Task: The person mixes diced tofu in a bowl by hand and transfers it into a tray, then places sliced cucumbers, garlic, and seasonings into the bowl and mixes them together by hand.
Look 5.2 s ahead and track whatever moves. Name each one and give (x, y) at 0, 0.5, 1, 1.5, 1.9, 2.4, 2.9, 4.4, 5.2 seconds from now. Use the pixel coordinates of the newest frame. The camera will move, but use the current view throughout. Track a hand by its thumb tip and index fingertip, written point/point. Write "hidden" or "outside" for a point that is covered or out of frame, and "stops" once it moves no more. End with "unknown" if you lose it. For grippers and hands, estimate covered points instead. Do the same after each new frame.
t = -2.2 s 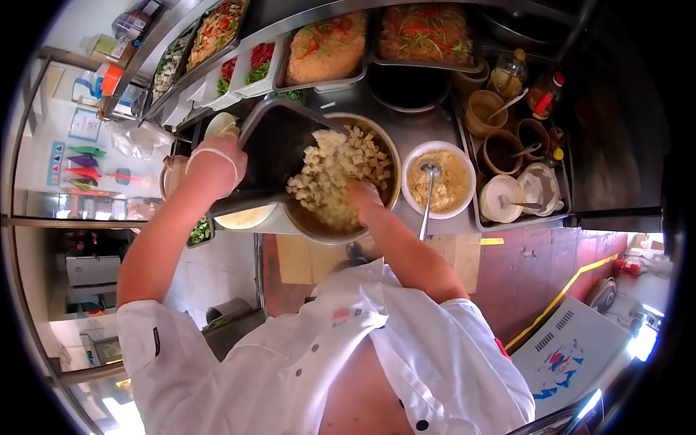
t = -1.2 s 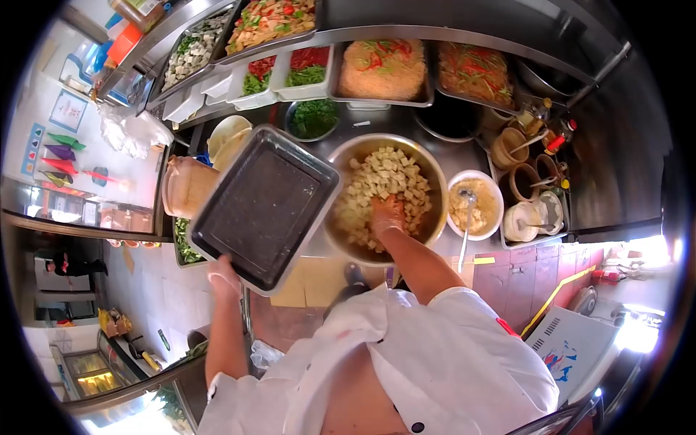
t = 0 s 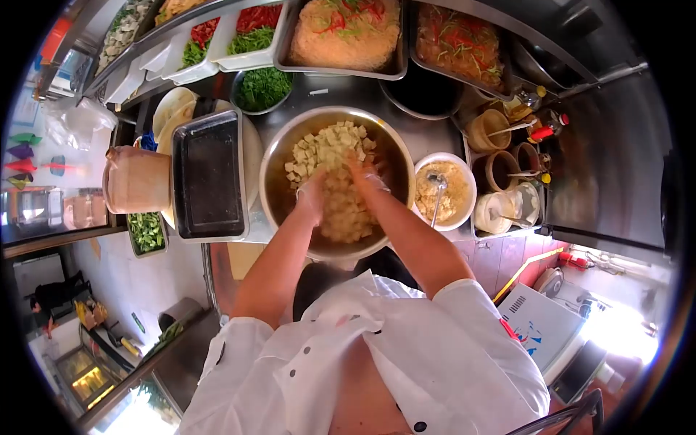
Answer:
left hand: (323, 165)/(331, 168) (327, 170)/(317, 169) (345, 156)/(333, 165) (330, 170)/(324, 174) (314, 170)/(327, 173) (327, 175)/(322, 163) (342, 154)/(328, 150) (320, 147)/(314, 147) (329, 166)/(341, 172)
right hand: (344, 167)/(362, 154) (345, 189)/(349, 178) (343, 143)/(348, 157) (331, 180)/(331, 184) (345, 146)/(358, 139) (359, 178)/(349, 155) (336, 142)/(352, 140) (373, 165)/(356, 141) (336, 152)/(345, 145)

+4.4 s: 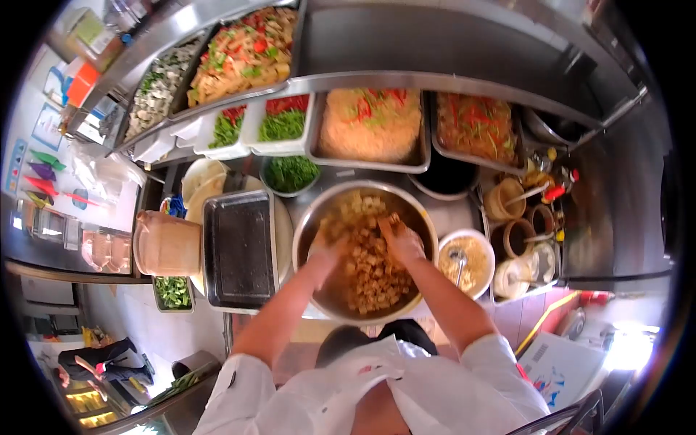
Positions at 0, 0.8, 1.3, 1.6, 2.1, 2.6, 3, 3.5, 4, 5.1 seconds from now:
left hand: (347, 231)/(340, 227) (353, 245)/(364, 250) (341, 253)/(329, 238) (365, 238)/(358, 239) (366, 225)/(358, 226) (354, 248)/(351, 245) (355, 239)/(373, 241) (348, 246)/(345, 246) (357, 222)/(355, 218) (373, 198)/(364, 194)
right hand: (396, 243)/(379, 221) (361, 232)/(368, 223) (384, 253)/(379, 230) (365, 221)/(371, 229) (375, 221)/(383, 235) (360, 268)/(362, 255) (374, 219)/(372, 216) (383, 251)/(379, 225) (358, 209)/(376, 210) (379, 206)/(376, 189)

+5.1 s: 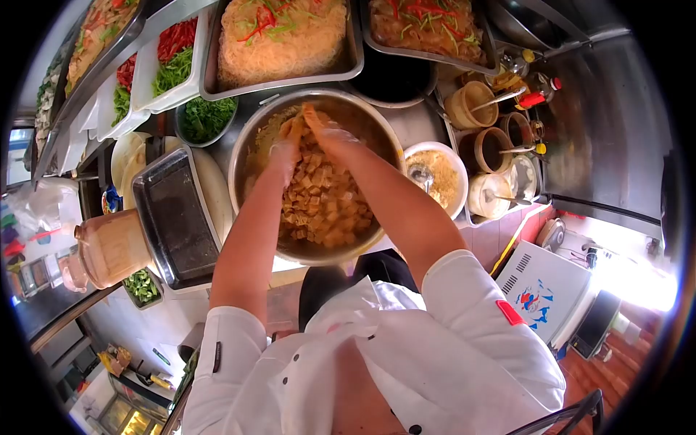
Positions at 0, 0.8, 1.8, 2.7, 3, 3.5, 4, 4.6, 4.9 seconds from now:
pile of diced tofu: (319, 187) (315, 183) (309, 181) (309, 172) (303, 172) (315, 180) (313, 183) (296, 190) (296, 189)
left hand: (302, 123)/(293, 119) (305, 154)/(298, 162) (294, 197)/(316, 196) (289, 194)/(304, 189) (279, 178)/(288, 181) (293, 142)/(287, 144) (307, 166)/(304, 175) (276, 180)/(296, 174) (280, 181)/(277, 179)
right hand: (312, 131)/(306, 111) (311, 173)/(320, 152) (342, 176)/(332, 187) (325, 191)/(322, 190) (317, 156)/(327, 136) (323, 120)/(329, 132) (323, 183)/(320, 198) (297, 167)/(313, 151) (301, 193)/(297, 161)

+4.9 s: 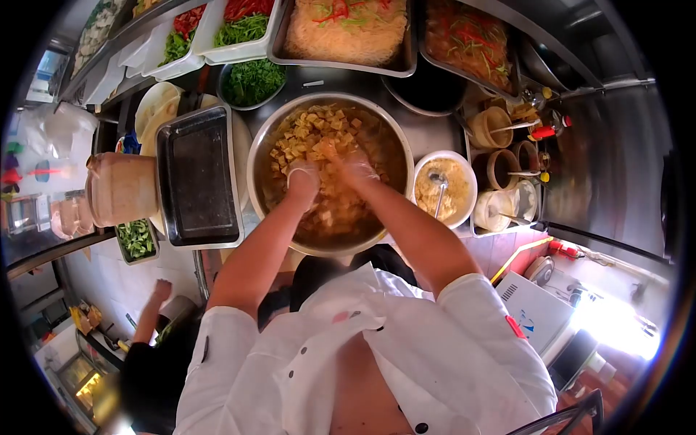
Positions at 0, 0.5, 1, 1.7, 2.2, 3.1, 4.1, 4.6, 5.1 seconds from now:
pile of diced tofu: (323, 169) (329, 172) (332, 173) (335, 174) (336, 178) (341, 169) (348, 152) (344, 154) (338, 150)
left hand: (312, 157)/(308, 156) (327, 139)/(317, 136) (322, 119)/(319, 115) (316, 141)/(313, 140) (312, 143)/(310, 145) (324, 178)/(344, 182) (334, 159)/(342, 161) (346, 144)/(333, 127) (343, 161)/(336, 162)
right hand: (327, 174)/(328, 144) (319, 124)/(333, 138) (336, 137)/(337, 109) (359, 170)/(335, 138) (371, 184)/(346, 150) (363, 170)/(348, 180) (354, 172)/(351, 167) (354, 147)/(362, 107) (347, 169)/(359, 153)

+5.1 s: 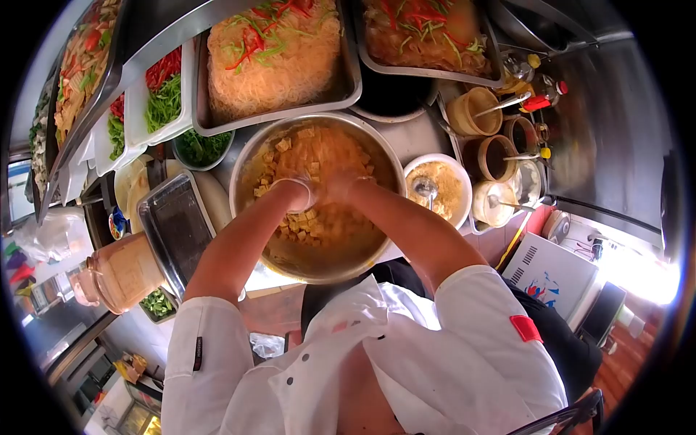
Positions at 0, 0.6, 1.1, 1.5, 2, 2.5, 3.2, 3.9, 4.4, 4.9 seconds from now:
pile of diced tofu: (311, 183) (314, 193) (314, 197) (319, 202) (315, 196) (318, 199) (315, 190) (314, 195) (321, 210) (312, 191)
left hand: (318, 196)/(313, 194) (325, 218)/(311, 190) (315, 237)/(317, 230) (340, 263)/(328, 225) (324, 257)/(317, 248) (312, 253)/(303, 235) (293, 234)/(289, 217) (285, 227)/(291, 218) (304, 177)/(286, 159) (306, 198)/(309, 191)
right hand: (325, 202)/(334, 178) (335, 223)/(324, 167) (352, 229)/(342, 201) (357, 252)/(334, 209) (356, 238)/(340, 212) (329, 272)/(315, 220) (336, 241)/(306, 214) (324, 226)/(320, 208) (314, 185)/(314, 139) (332, 195)/(336, 189)

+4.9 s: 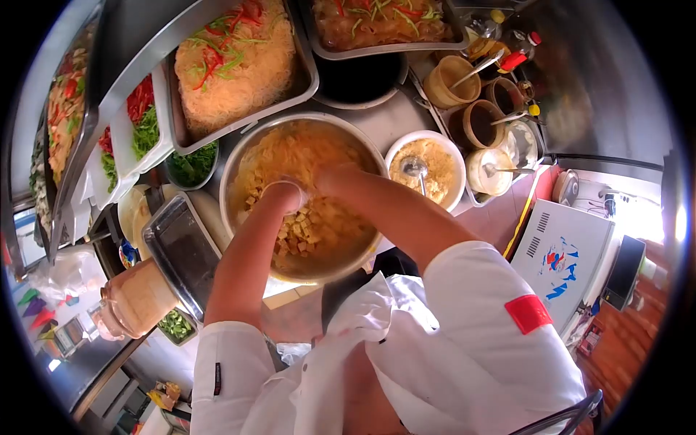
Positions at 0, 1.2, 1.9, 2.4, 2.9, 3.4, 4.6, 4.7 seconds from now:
left hand: (297, 198)/(300, 191) (330, 239)/(317, 217) (306, 236)/(290, 210) (291, 238)/(292, 230) (307, 204)/(322, 199) (270, 187)/(273, 185) (277, 158)/(269, 153) (272, 158)/(266, 149)
right hand: (321, 191)/(325, 184) (342, 235)/(317, 197) (339, 242)/(309, 209) (331, 238)/(316, 214) (302, 217)/(312, 201) (334, 191)/(339, 155) (328, 174)/(312, 153) (334, 162)/(312, 143)

